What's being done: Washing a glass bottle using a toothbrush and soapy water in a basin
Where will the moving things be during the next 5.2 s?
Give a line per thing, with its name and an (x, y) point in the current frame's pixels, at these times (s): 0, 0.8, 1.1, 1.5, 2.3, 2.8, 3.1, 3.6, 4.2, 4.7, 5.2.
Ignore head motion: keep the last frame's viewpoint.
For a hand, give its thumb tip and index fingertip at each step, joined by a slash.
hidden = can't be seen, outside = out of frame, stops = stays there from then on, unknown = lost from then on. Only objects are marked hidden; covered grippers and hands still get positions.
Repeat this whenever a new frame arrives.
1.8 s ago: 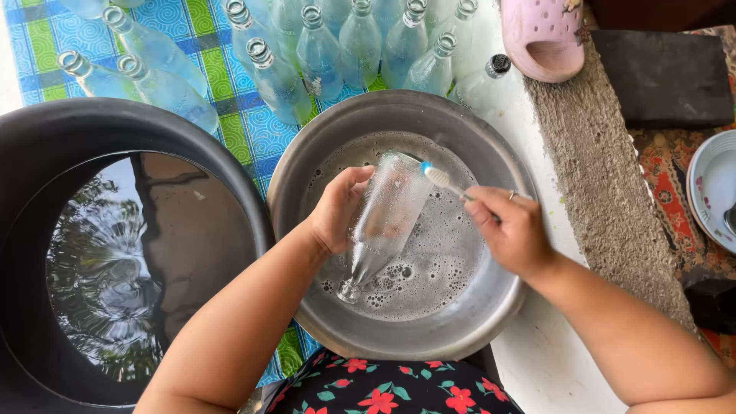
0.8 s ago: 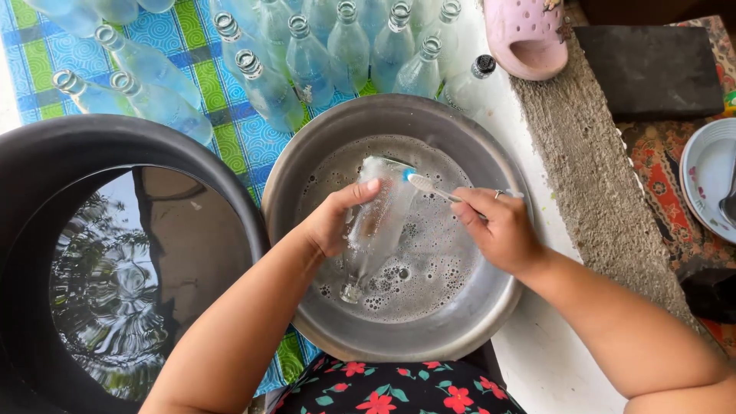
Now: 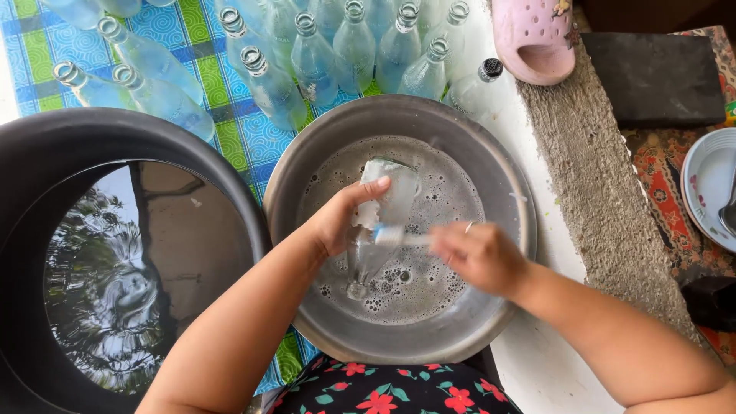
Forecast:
white toothbrush with blue tip: (419, 239) (419, 248) (419, 240) (419, 246) (430, 225) (416, 251) (415, 238) (432, 209) (426, 221) (415, 247) (429, 218)
left hand: (383, 182)/(390, 188) (379, 180)/(392, 197) (373, 175)/(392, 198) (367, 168)/(391, 195) (367, 167)/(391, 195) (369, 167)/(390, 191) (376, 177)/(387, 187) (384, 176)/(387, 182) (381, 181)/(388, 190) (378, 179)/(386, 184) (382, 188)/(395, 188)
right hand: (435, 243)/(433, 243) (435, 245)/(433, 246) (436, 238)/(430, 234) (434, 249)/(429, 239) (450, 234)/(438, 228) (437, 251)/(432, 246) (434, 245)/(429, 242) (449, 225)/(438, 214) (453, 230)/(420, 218) (444, 250)/(408, 244) (456, 226)/(424, 217)

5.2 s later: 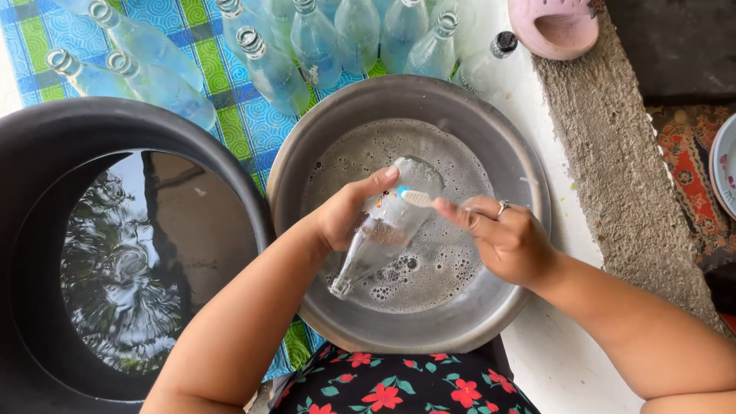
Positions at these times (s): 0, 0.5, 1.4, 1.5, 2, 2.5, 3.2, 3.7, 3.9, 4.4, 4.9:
clear glass bottle: (386, 222) (385, 221) (379, 209) (381, 208) (380, 199) (384, 197) (373, 191) (375, 198) (372, 205) (376, 189) (360, 176)
white toothbrush with blue tip: (442, 206) (435, 243) (437, 222) (433, 221) (448, 171) (437, 177) (445, 220) hidden hidden hidden hidden
left hand: (392, 174)/(405, 173) (392, 177)/(404, 186) (380, 152)/(398, 180) (383, 155)/(399, 183) (386, 153)/(397, 169) (416, 198)/(373, 157) (391, 192)/(357, 155) (405, 204)/(354, 145) (390, 193)/(347, 158) (397, 191)/(359, 139) (390, 186)/(338, 128)
right hand: (471, 215)/(436, 205) (466, 242)/(426, 239) (465, 230)/(428, 221) (460, 229)/(425, 217) (467, 187)/(442, 164) (435, 172)/(435, 156) (427, 189)/(429, 190) (412, 197)/(423, 187) (420, 194)/(426, 187) (420, 192)/(423, 188) (429, 190)/(435, 186)

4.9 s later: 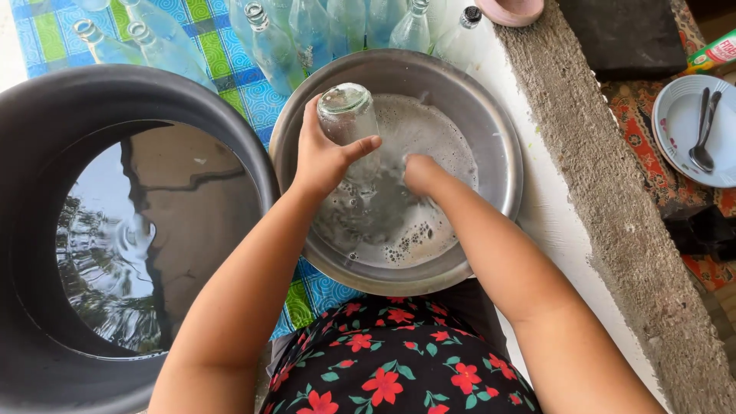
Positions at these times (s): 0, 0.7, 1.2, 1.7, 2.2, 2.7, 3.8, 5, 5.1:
clear glass bottle: (352, 136) (351, 154) (350, 170) (355, 175) stops
white toothbrush with blue tip: hidden (399, 159) (393, 171) (392, 176) (397, 160) (401, 154) (392, 183) (399, 164) (399, 160)
left hand: (379, 140)/(331, 95) (331, 101)/(348, 117) (328, 110)/(353, 130) (337, 113)/(365, 135) (339, 113)/(365, 137) (341, 118)/(364, 139) (350, 131)/(359, 137) (360, 134)/(369, 147) (362, 135)/(371, 147)
right hand: (410, 176)/(415, 173) (400, 160)/(407, 166) (397, 174)/(402, 180) (397, 176)/(402, 188) (404, 159)/(408, 172) (405, 158)/(409, 166) (393, 183)/(401, 192) (403, 165)/(405, 177) (403, 164)/(406, 177)

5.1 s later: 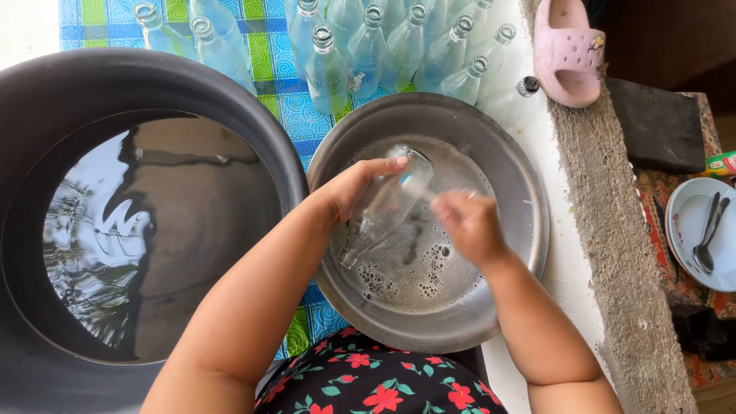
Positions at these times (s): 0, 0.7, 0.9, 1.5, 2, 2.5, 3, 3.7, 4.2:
white toothbrush with blue tip: (432, 195) (427, 207) (429, 201) (417, 225) (451, 181) (413, 226) (443, 189) (434, 198) (413, 223)
left hand: (404, 164)/(404, 176) (404, 153)/(402, 172) (400, 160)/(399, 179) (401, 160)/(398, 172) (401, 158)/(400, 169) (406, 160)/(400, 174) (405, 153)/(404, 171) (414, 156)/(396, 163) (396, 150)/(398, 168)
right hand: (437, 201)/(434, 213) (430, 206)/(429, 220) (433, 202)/(430, 214) (421, 221)/(423, 235) (452, 188)/(453, 197) (418, 226)/(420, 234) (446, 192)/(444, 204) (435, 202)/(439, 209) (416, 222)/(418, 233)

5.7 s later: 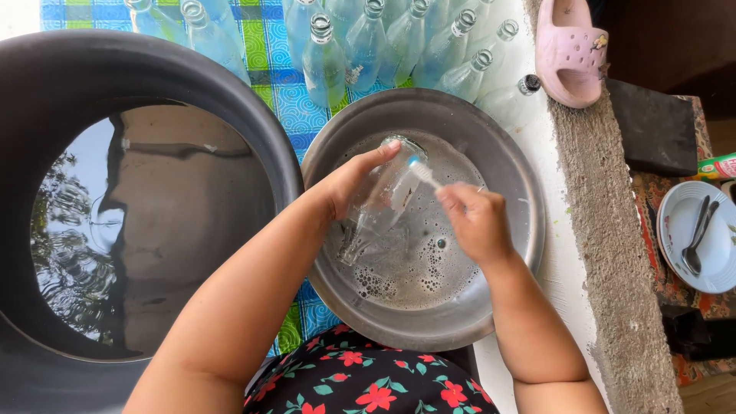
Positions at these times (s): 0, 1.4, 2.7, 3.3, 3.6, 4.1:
white toothbrush with blue tip: (437, 185) (440, 183) (432, 196) (415, 222) (424, 205) (430, 200)
left hand: (393, 143)/(387, 156) (404, 152)/(402, 166) (406, 157)/(397, 168) (393, 147)/(396, 163) (402, 145)/(397, 163) (399, 156)/(399, 167)
right hand: (440, 191)/(438, 198) (444, 189)/(438, 203) (438, 198)/(433, 218) (417, 221)/(416, 233) (426, 206)/(425, 222) (433, 201)/(434, 220)

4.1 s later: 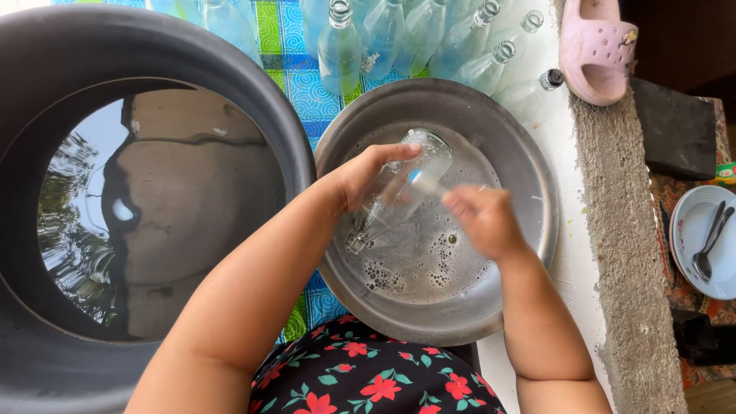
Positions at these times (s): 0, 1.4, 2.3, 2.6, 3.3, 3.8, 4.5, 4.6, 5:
clear glass bottle: (401, 186) (400, 188) (399, 186) (395, 184) (395, 182) (398, 180) (396, 176) (394, 175) (400, 169)
white toothbrush with blue tip: (443, 192) (439, 200) (438, 207) (435, 202) (441, 199) (430, 205) (427, 199) (444, 179) (437, 182)
left hand: (413, 146)/(410, 158) (415, 153)/(412, 161) (414, 130)/(402, 147) (420, 136)/(402, 143) (422, 137)/(410, 147) (424, 129)/(411, 137) (421, 134)/(410, 142) (412, 133)/(403, 141) (414, 128)/(395, 127)
right hand: (446, 194)/(445, 213) (442, 201)/(440, 216) (439, 205)/(435, 218) (434, 202)/(434, 214) (442, 200)/(441, 210) (430, 204)/(430, 219) (432, 199)/(427, 207) (449, 181)/(443, 188) (442, 184)/(436, 196)

